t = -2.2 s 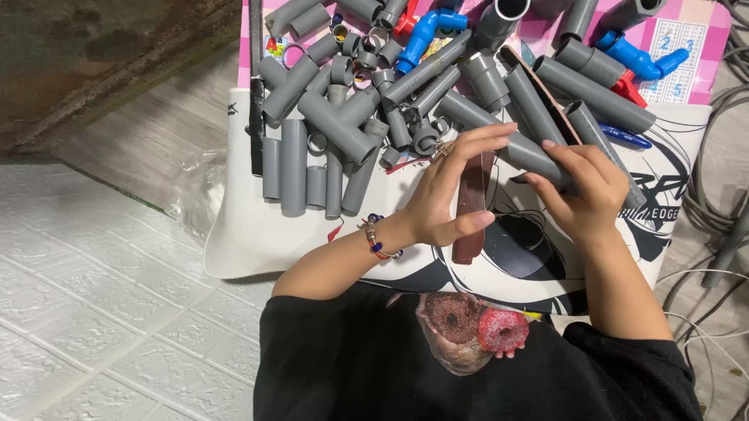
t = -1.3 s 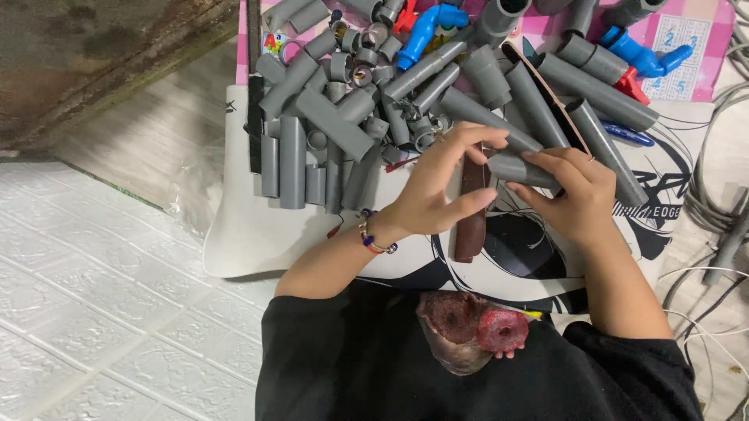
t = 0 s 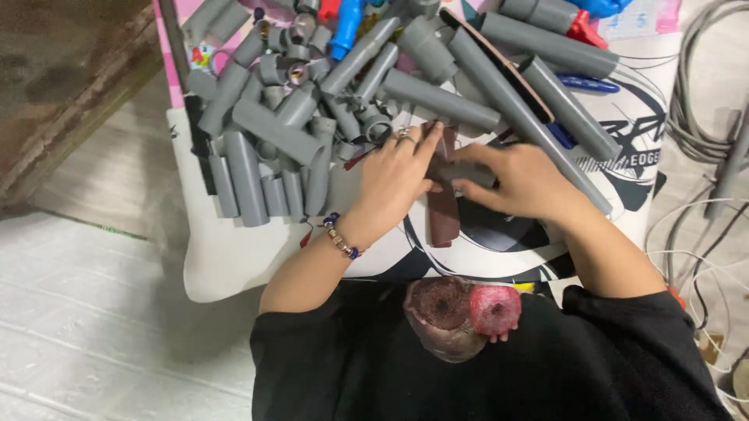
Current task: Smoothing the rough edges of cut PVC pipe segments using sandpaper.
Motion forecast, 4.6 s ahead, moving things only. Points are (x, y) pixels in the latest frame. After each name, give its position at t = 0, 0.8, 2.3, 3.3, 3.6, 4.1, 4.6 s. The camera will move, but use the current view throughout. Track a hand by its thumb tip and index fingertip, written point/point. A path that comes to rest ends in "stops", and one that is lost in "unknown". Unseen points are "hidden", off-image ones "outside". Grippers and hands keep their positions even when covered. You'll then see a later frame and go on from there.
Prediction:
short gray PVC pipe with angled cut end: (468, 173) (474, 167) (472, 185) (467, 161) (496, 141) (486, 160) (490, 173)
left hand: (434, 189)/(437, 125) (437, 188)/(434, 123) (433, 189)/(433, 124) (435, 190)/(434, 124) (453, 191)/(442, 117) (456, 168)/(439, 158) (451, 178)/(439, 190)
right hand: (461, 186)/(458, 159) (458, 170)/(447, 155) (463, 194)/(452, 184) (458, 169)/(448, 155) (492, 146)/(479, 124) (499, 154)/(489, 148) (503, 161)/(492, 158)

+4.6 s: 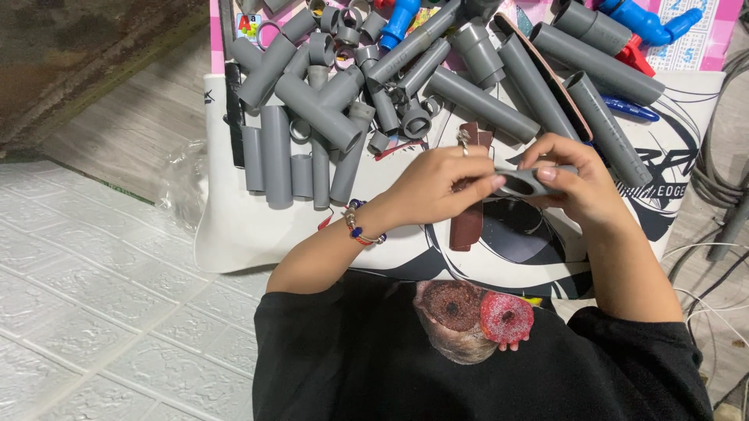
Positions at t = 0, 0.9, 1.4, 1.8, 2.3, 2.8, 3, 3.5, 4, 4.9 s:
short gray PVC pipe with angled cut end: (530, 181) (530, 177) (534, 154) (539, 150) (535, 154) (540, 151) (538, 150) (545, 143) (532, 151) (530, 157)
left hand: (496, 181)/(479, 191) (491, 164)/(473, 195) (462, 156)/(502, 98) (464, 162)/(494, 94) (468, 171)/(495, 100) (477, 186)/(507, 105) (477, 187)/(507, 106) (480, 187)/(509, 104) (488, 189)/(514, 106) (484, 185)/(504, 107)
right hand: (542, 172)/(529, 168) (542, 171)/(532, 162) (520, 167)/(533, 135) (524, 162)/(540, 130) (521, 165)/(537, 136) (523, 160)/(542, 132) (520, 161)/(538, 133) (529, 152)/(549, 126) (509, 156)/(529, 132) (507, 158)/(524, 136)

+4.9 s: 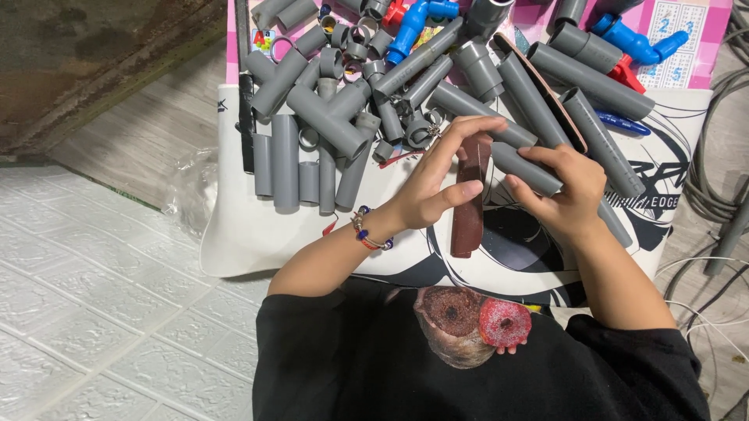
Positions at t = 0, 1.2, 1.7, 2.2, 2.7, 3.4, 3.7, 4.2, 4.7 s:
short gray PVC pipe with angled cut end: (525, 168) (520, 159) (527, 171) (530, 162) (508, 171) (504, 181) (501, 186) (500, 184) (518, 181)
left hand: (481, 192)/(500, 121) (483, 203)/(511, 127) (479, 147)/(485, 135) (459, 144)/(496, 112) (476, 202)/(497, 114) (478, 202)/(495, 114) (476, 205)/(495, 117) (477, 203)/(493, 116) (474, 204)/(504, 127)
right hand: (504, 169)/(520, 148) (505, 157)/(513, 124) (502, 168)/(516, 124) (517, 171)/(521, 130) (501, 182)/(499, 161) (498, 192)/(494, 170) (495, 198)/(490, 176) (489, 200)/(486, 176) (509, 185)/(510, 170)

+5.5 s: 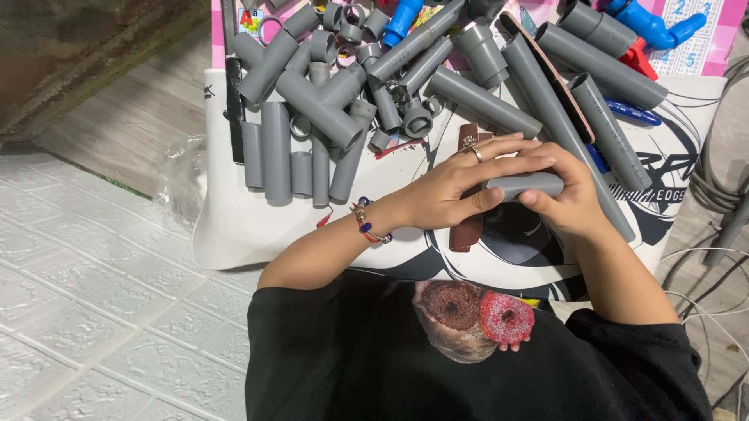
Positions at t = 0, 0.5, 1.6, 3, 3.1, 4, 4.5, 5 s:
short gray PVC pipe with angled cut end: (523, 186) (519, 179) (505, 176) (502, 183) (503, 183) (500, 177) (500, 185) (499, 190)
left hand: (503, 197)/(544, 162) (500, 180)/(544, 152) (514, 209)/(525, 123) (513, 221)/(516, 183) (511, 220)/(517, 181) (502, 215)/(513, 173) (506, 214)/(512, 175) (505, 215)/(508, 194)
right hand: (517, 195)/(516, 168) (517, 190)/(519, 163) (490, 186)/(498, 179) (512, 181)/(533, 145) (512, 178)/(535, 144) (515, 170)/(533, 136) (537, 166)/(514, 160) (535, 185)/(508, 185)

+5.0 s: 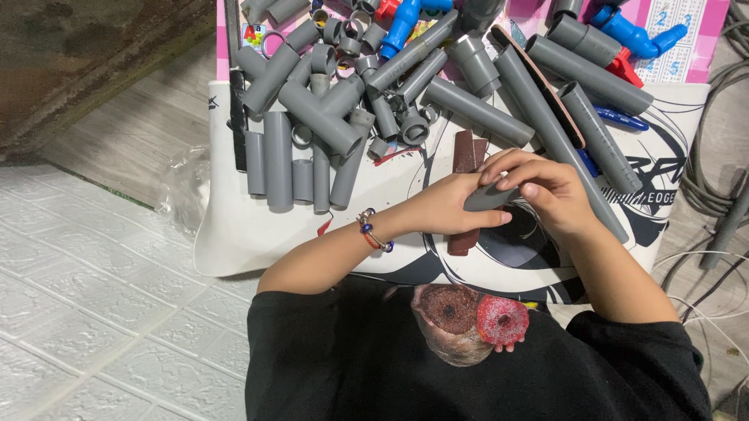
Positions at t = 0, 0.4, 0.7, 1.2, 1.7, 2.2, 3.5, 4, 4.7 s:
short gray PVC pipe with angled cut end: (491, 195) (493, 197) (491, 193) (493, 197) (549, 165) (492, 177) (503, 179) (509, 191) (508, 191)
left hand: (498, 219)/(500, 199) (496, 218)/(492, 202) (503, 215)/(491, 213) (495, 221)/(493, 220) (490, 178)/(476, 171) (464, 181)/(453, 156) (468, 180)/(453, 159) (500, 205)/(483, 190) (488, 174)/(484, 196)
right hand: (524, 189)/(499, 190) (523, 187)/(504, 194) (532, 183)/(501, 184) (509, 211)/(474, 178) (564, 170)/(529, 146) (479, 179)/(487, 164) (483, 187)/(490, 172) (520, 205)/(508, 173) (515, 205)/(501, 174)

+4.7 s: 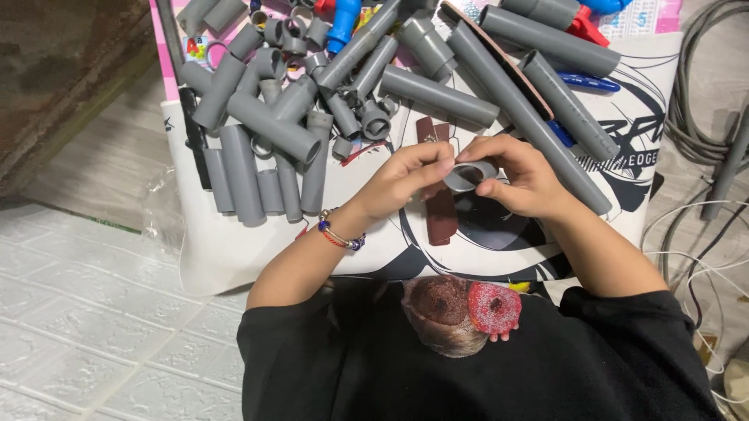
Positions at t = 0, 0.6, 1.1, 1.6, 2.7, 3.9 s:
short gray PVC pipe with angled cut end: (470, 175) (466, 174) (491, 133) (469, 162) (477, 143) (472, 162)
left hand: (446, 161)/(447, 183) (444, 165)/(444, 180) (449, 175)/(446, 140) (433, 167)/(423, 134) (449, 166)/(424, 145) (438, 141)/(461, 152)
right hand: (479, 189)/(463, 159) (469, 187)/(462, 156) (482, 144)/(494, 110) (450, 166)/(456, 153) (473, 149)/(470, 123) (451, 172)/(467, 142)

